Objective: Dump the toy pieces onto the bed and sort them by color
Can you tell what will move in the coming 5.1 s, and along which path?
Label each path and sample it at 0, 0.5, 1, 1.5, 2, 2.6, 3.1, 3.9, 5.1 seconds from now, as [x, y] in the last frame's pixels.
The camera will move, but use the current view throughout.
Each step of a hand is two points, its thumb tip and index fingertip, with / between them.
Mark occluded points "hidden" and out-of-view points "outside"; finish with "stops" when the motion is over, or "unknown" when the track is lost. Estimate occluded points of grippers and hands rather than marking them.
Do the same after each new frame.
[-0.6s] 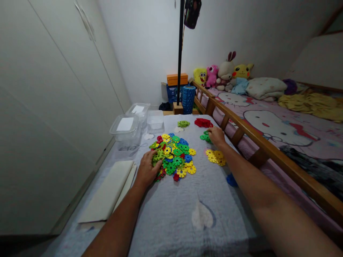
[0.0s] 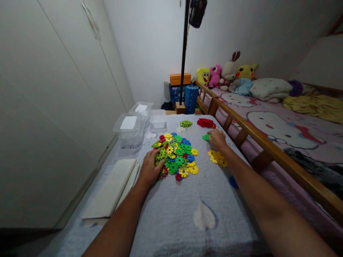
yellow flower disc: [195, 152] [195, 152] [223, 153] [225, 155] hidden hidden hidden hidden hidden
blue flower disc: [190, 158] [190, 158] [190, 158] [190, 158] [190, 158] [190, 158] [191, 158] [211, 164] hidden
right hand: [210, 138]/[206, 136] [198, 154]/[196, 154] [225, 153]/[222, 151] [229, 155]/[225, 154] [232, 177]/[232, 171] [227, 179]/[224, 174] [190, 161]/[188, 156] [213, 167]/[210, 164] [191, 165]/[189, 161]

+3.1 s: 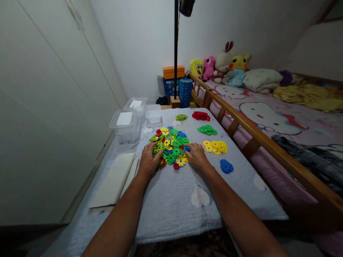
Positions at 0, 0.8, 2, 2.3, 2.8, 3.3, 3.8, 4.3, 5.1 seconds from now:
blue flower disc: [187, 149] [206, 153] hidden hidden hidden hidden hidden hidden hidden
blue flower disc: hidden [187, 150] [187, 152] [187, 151] [223, 152] [227, 169] hidden hidden hidden
blue flower disc: hidden hidden hidden hidden [187, 151] [187, 151] [187, 151] [187, 151] [221, 158]
right hand: [187, 152]/[185, 148] [207, 156]/[205, 153] [187, 155]/[185, 152] [192, 152]/[189, 152] [226, 152]/[224, 152] [232, 167]/[230, 166] [220, 170]/[216, 165] [192, 157]/[189, 152] [223, 156]/[220, 157]

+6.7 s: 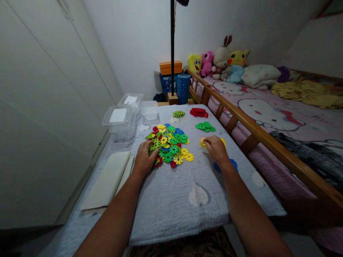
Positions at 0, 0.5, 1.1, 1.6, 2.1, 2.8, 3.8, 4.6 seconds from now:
yellow flower disc: [204, 143] [214, 142] hidden hidden hidden hidden hidden hidden
yellow flower disc: [190, 157] [190, 157] [190, 157] [190, 157] [190, 157] [196, 154] [214, 144] [220, 145]
right hand: [204, 142]/[201, 144] [217, 143]/[215, 142] [213, 145]/[210, 143] [220, 158]/[218, 156] [218, 160]/[215, 158] [200, 154]/[198, 153] [216, 147]/[213, 146] [223, 149]/[221, 148]

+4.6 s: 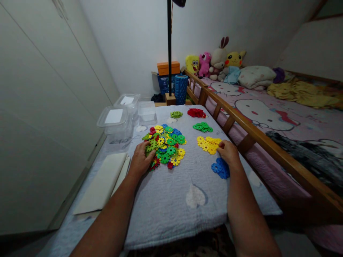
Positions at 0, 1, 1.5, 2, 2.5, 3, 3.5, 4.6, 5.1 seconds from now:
yellow flower disc: [182, 152] [181, 152] [205, 143] [208, 143] hidden hidden hidden hidden hidden
lime green square frame piece: hidden hidden hidden hidden hidden [179, 146] [182, 146] [180, 126] [182, 117]
left hand: [154, 150]/[151, 144] [154, 150]/[151, 143] [154, 150]/[151, 144] [154, 151]/[151, 144] [155, 151]/[151, 142] [157, 172]/[150, 144] [159, 167]/[149, 142] [152, 145]/[146, 138] [152, 145]/[147, 139]
right hand: [220, 149]/[219, 148] [181, 157]/[181, 154] [207, 142]/[204, 141] [207, 143]/[205, 141] [180, 156]/[175, 151] [183, 151]/[182, 153] [188, 148]/[186, 146] [186, 129]/[185, 130] [186, 120]/[183, 119]

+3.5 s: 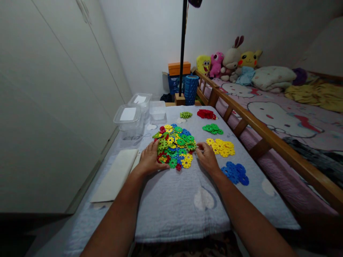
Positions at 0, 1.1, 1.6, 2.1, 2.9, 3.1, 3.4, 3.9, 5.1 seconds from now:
lime green square frame piece: [192, 146] [191, 127] [192, 118] [186, 117] stops
small red square piece: [162, 129] [162, 129] [162, 129] [162, 129] [162, 129] [163, 129] [170, 121] [205, 113] hidden
left hand: [167, 165]/[159, 140] [162, 143]/[157, 136] [162, 144]/[158, 137] [162, 144]/[158, 138] [156, 140]/[154, 136] stops
right hand: [197, 149]/[196, 147] [196, 130]/[195, 130] [195, 120]/[192, 119] [190, 122]/[186, 120] [165, 131]/[160, 128] [165, 130]/[161, 129] [172, 124]/[170, 123] [204, 118]/[205, 114] [184, 133]/[179, 132]

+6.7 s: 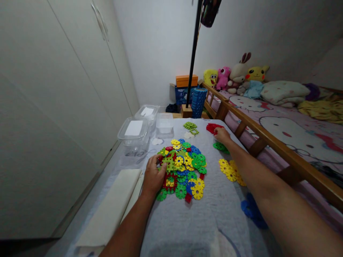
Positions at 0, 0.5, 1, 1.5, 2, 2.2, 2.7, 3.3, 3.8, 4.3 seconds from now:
small red piece: [189, 150] [189, 150] [189, 150] [191, 147] [217, 132] [218, 132] [217, 132] hidden hidden hidden
green flower disc: hidden hidden hidden hidden hidden hidden hidden [195, 154] [208, 146] [228, 144]
right hand: [216, 137]/[213, 135] [214, 135]/[212, 134] [210, 137]/[207, 135] [191, 152]/[188, 150] [219, 135]/[218, 134] [220, 136]/[219, 135] [221, 136]/[217, 135] [200, 158]/[193, 155] [206, 148]/[207, 146] [231, 144]/[230, 143]

